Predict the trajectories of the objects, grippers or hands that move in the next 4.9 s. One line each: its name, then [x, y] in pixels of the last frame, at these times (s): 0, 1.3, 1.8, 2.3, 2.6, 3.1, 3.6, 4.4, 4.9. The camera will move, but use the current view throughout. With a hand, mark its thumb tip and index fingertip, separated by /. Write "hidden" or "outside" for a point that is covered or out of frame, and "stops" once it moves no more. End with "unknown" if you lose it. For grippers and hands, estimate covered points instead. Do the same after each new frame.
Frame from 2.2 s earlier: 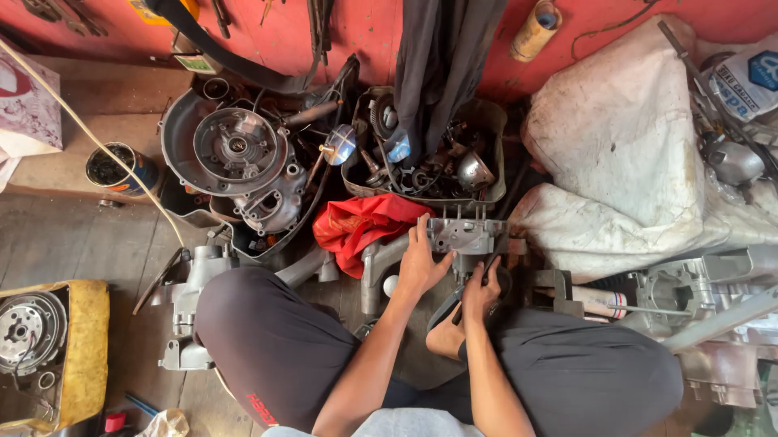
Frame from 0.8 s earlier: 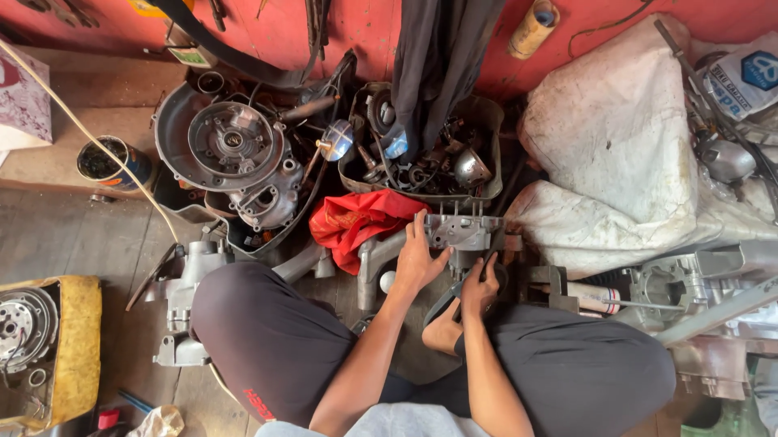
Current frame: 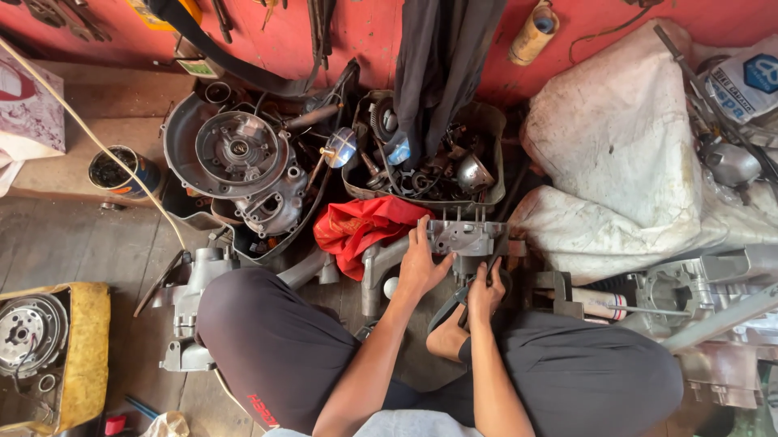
flat metal file: [486, 274] [487, 274] [487, 274] [482, 280] [479, 283] [485, 260] [487, 258] [497, 256] [490, 252]
right hand: [484, 267]/[498, 260] [490, 262]/[502, 258] [486, 265]/[499, 259] [484, 267]/[498, 260] [481, 267]/[495, 262] [478, 264]/[495, 253] [485, 260]/[493, 248] [493, 257]/[504, 246] [485, 259]/[496, 247]

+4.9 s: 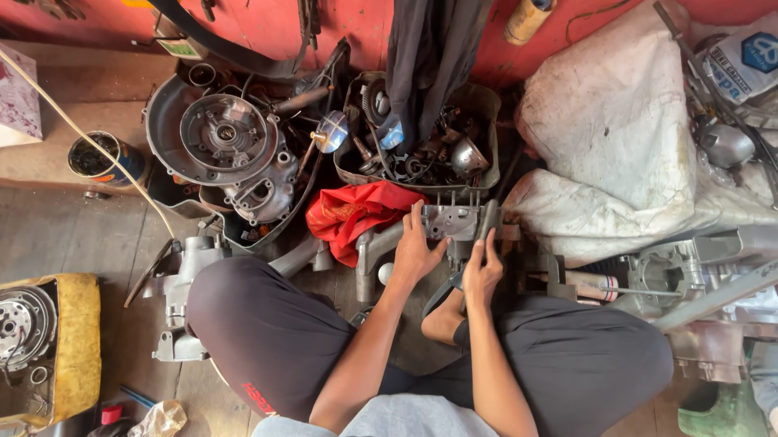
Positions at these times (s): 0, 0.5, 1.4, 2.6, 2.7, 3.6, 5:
flat metal file: [484, 237] [489, 239] [487, 250] [480, 237] [488, 244] [470, 271] [458, 282]
right hand: [479, 244]/[491, 231] [486, 243]/[498, 231] [484, 243]/[497, 234] [477, 244]/[490, 230] [488, 241]/[499, 233] [476, 253]/[489, 246] [465, 263]/[475, 258]

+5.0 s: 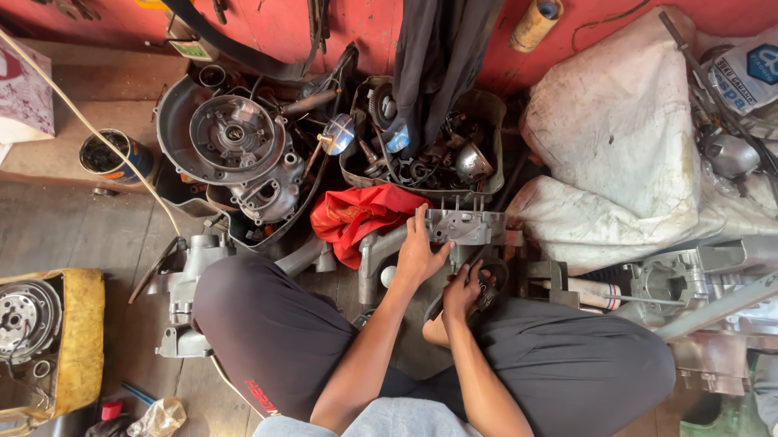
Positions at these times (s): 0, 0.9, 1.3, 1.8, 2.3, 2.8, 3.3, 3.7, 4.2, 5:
flat metal file: [461, 285] [474, 275] [479, 269] [476, 268] [483, 263] [466, 239] [469, 258] [468, 258] [468, 261] [466, 249]
right hand: [468, 266]/[478, 261] [475, 257]/[492, 247] [484, 256]/[495, 253] [481, 256]/[497, 247] [485, 253]/[495, 251] [456, 255]/[468, 231] [460, 274]/[467, 248] [460, 275]/[469, 247] [457, 275]/[470, 251] [455, 265]/[465, 238]

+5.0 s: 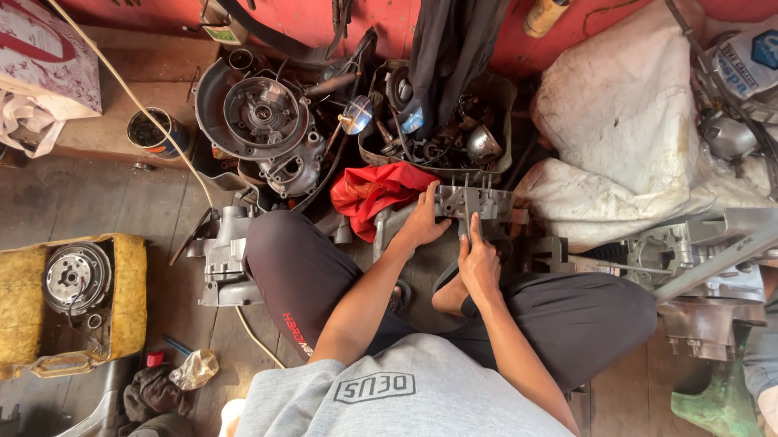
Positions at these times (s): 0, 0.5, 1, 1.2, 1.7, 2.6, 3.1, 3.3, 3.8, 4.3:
flat metal file: [473, 223] [475, 206] [474, 223] [473, 205] [475, 221] [472, 232] [472, 233] [480, 229] [482, 230] [470, 233]
left hand: [450, 221]/[440, 180] [449, 222]/[438, 182] [451, 222]/[437, 183] [450, 221]/[437, 184] [454, 221]/[439, 182] [460, 210]/[439, 182] [457, 210]/[439, 183] [458, 210]/[440, 182] [455, 201]/[439, 182] [456, 201]/[440, 181]
right hand: [461, 238]/[472, 214] [465, 217]/[476, 193] [465, 236]/[474, 211] [464, 215]/[475, 192] [465, 234]/[474, 211] [463, 248]/[471, 224] [463, 250]/[471, 226] [470, 246]/[480, 223] [471, 245]/[482, 222] [459, 250]/[470, 225]

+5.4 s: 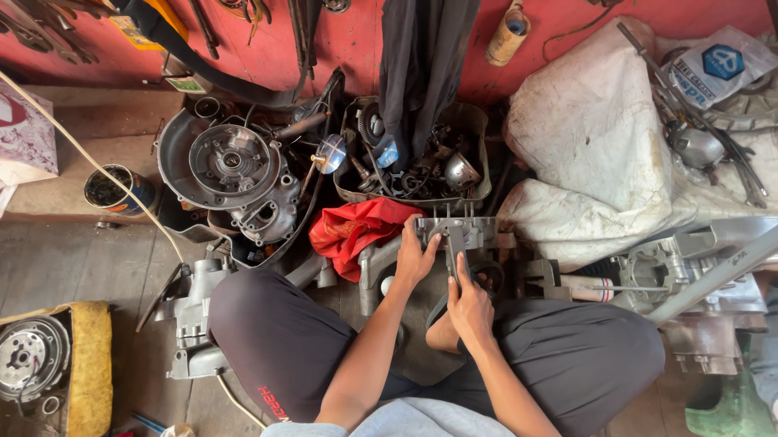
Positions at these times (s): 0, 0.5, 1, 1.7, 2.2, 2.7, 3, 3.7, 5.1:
flat metal file: [459, 265] [460, 247] [456, 230] [456, 231] [455, 244] [456, 271] [454, 247] [445, 228] [429, 241]
left hand: [438, 233]/[421, 214] [438, 234]/[421, 215] [437, 233]/[420, 215] [438, 233]/[421, 215] [437, 233]/[420, 215] [437, 234]/[420, 215] [432, 242]/[403, 223] [455, 243]/[448, 236] [430, 254]/[425, 266]
right hand: [450, 281]/[459, 255] [452, 263]/[458, 239] [446, 244]/[454, 219] [446, 255]/[455, 217] [445, 268]/[454, 231] [445, 299]/[458, 256] [442, 269]/[455, 226] [472, 271]/[476, 221] [467, 256]/[475, 218]

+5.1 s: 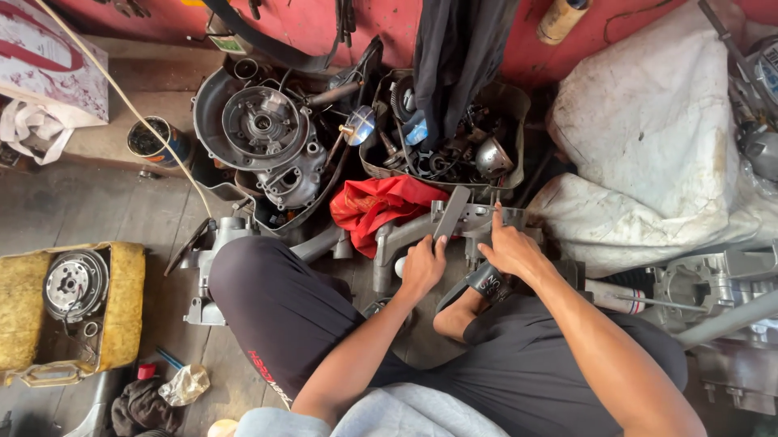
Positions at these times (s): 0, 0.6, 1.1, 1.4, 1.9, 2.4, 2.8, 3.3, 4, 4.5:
flat metal file: [445, 226] [448, 242] [449, 239] [451, 234] [452, 231] [456, 216] [451, 233] [450, 235] [449, 236] [445, 239]
left hand: [443, 238]/[437, 251] [447, 256]/[443, 267] [447, 252]/[445, 267] [448, 248]/[447, 262] [447, 244]/[449, 258] [450, 248]/[447, 260] [449, 255]/[446, 266] [446, 250]/[446, 257] [445, 247]/[447, 262] [443, 253]/[445, 271]
right hand: [483, 246]/[497, 207] [482, 247]/[497, 208] [480, 248]/[497, 208] [481, 247]/[498, 207] [482, 248]/[497, 207] [437, 282]/[432, 215] [311, 360]/[306, 295] [359, 386]/[353, 342] [463, 349]/[500, 338] [459, 312]/[469, 281]

